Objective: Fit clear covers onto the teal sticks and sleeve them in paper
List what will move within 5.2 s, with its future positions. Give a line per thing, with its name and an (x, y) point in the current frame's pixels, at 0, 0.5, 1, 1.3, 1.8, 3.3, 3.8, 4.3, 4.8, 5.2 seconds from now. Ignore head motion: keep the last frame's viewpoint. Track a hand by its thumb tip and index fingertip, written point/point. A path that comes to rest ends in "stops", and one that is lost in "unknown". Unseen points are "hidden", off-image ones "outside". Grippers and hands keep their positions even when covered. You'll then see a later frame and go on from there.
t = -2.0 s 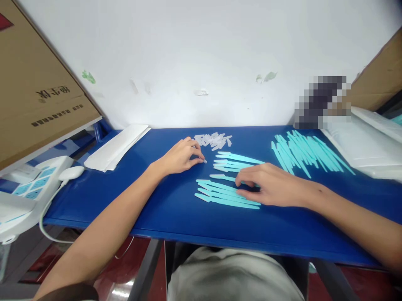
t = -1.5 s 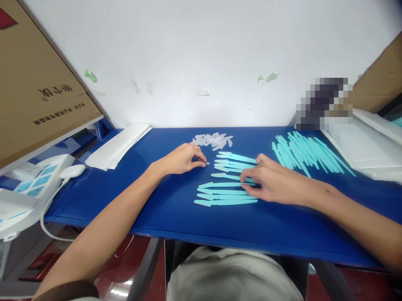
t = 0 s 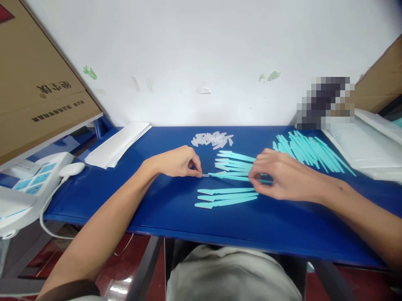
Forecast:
teal stick: (226, 191) (226, 191) (226, 191) (226, 191) (226, 191) (227, 191) (231, 189) (235, 175) (237, 179) (237, 180)
small clear cover: (205, 175) (205, 176) (206, 176) (210, 179) (219, 179) hidden hidden hidden hidden hidden
small clear cover: hidden hidden hidden hidden hidden (202, 166) (205, 168) (202, 176) (215, 178) hidden
left hand: (201, 177)/(202, 179) (201, 177)/(202, 180) (202, 178)/(203, 180) (209, 181)/(208, 183) (218, 180)/(215, 183) (201, 167)/(198, 166) (204, 170)/(200, 173) (197, 177)/(197, 178) (216, 181)/(211, 180) (194, 148)/(199, 141)
right hand: (254, 179)/(257, 187) (256, 181)/(253, 188) (256, 180)/(253, 187) (248, 184)/(245, 190) (247, 181)/(251, 188) (241, 189)/(236, 184) (250, 190)/(252, 192) (253, 178)/(249, 179) (250, 180)/(250, 184) (244, 184)/(258, 187)

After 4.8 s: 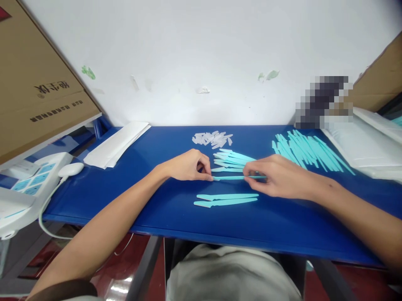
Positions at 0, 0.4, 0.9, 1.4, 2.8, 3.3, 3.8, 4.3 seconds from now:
teal stick: (227, 196) (227, 196) (227, 196) (231, 181) (238, 162) hidden hidden hidden
teal stick: (225, 201) (225, 201) (225, 201) (225, 201) (225, 201) (226, 202) (238, 167) (238, 157)
small clear cover: hidden (196, 142) (200, 152) (202, 153) (217, 160) hidden hidden hidden
small clear cover: hidden hidden hidden hidden hidden (198, 143) (196, 150) (210, 156)
left hand: (216, 180)/(210, 180) (194, 148)/(198, 140) (196, 152)/(201, 154) (196, 154)/(202, 154) (219, 162)/(221, 158) (194, 147)/(200, 143) (194, 148)/(196, 151) (207, 158)/(209, 158)
right hand: (249, 180)/(249, 183) (243, 183)/(258, 186) (243, 196)/(242, 196) (247, 182)/(250, 186) (248, 161)/(252, 163) (241, 202)/(243, 198) (253, 173)/(255, 177) (254, 161)/(258, 167)

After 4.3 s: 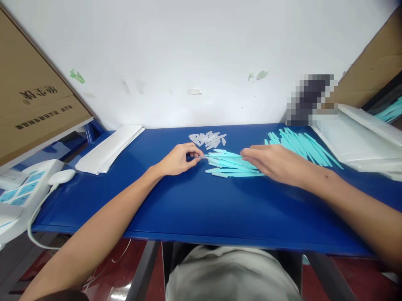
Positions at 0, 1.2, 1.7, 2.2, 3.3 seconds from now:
bundle of capped teal sticks: (234, 166) (234, 164) (230, 168) (255, 142) (224, 166)
white paper sleeve: (114, 148) (114, 148) (117, 139) (123, 82) (164, 124)
left hand: (202, 159)/(204, 159) (155, 133)/(146, 122) (127, 140)/(102, 128) (149, 110)/(134, 92) (190, 139)/(195, 135)
right hand: (247, 160)/(251, 165) (240, 176)/(234, 159) (236, 170)/(231, 168) (230, 145)/(243, 154) (227, 169)/(236, 173)

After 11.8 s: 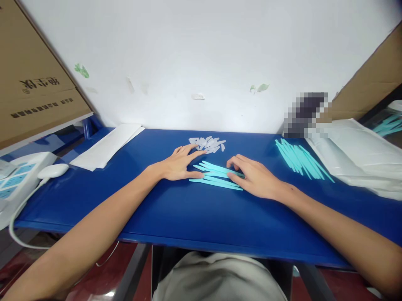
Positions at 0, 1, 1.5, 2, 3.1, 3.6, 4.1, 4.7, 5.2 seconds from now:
left hand: (204, 176)/(207, 151) (200, 166)/(197, 167) (200, 166)/(200, 166) (206, 167)/(203, 168) (205, 164)/(210, 158) (203, 164)/(207, 165) (204, 162)/(202, 165) (204, 157)/(207, 155) (206, 164)/(214, 161)
right hand: (229, 173)/(230, 172) (231, 169)/(233, 172) (235, 164)/(237, 167) (229, 177)/(233, 179) (230, 169)/(225, 167) (231, 166)/(227, 169) (235, 168)/(232, 169) (234, 163)/(234, 168) (224, 161)/(230, 166)

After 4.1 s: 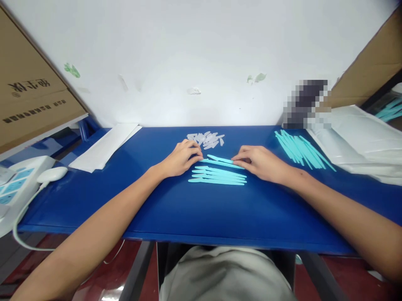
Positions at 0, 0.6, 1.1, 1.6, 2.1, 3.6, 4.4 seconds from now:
small bunch of teal sticks: hidden hidden hidden (293, 145) (289, 146) (228, 158) (230, 162)
left hand: (203, 158)/(201, 161) (202, 152)/(205, 150) (205, 159)/(213, 156) (206, 162)/(211, 163) (202, 154)/(208, 152) (211, 173)/(215, 164) (211, 168)/(217, 157)
right hand: (234, 162)/(231, 164) (233, 157)/(233, 163) (223, 155)/(229, 160) (292, 133)/(295, 137) (280, 145)/(292, 149) (241, 163)/(242, 165) (237, 159)/(239, 163)

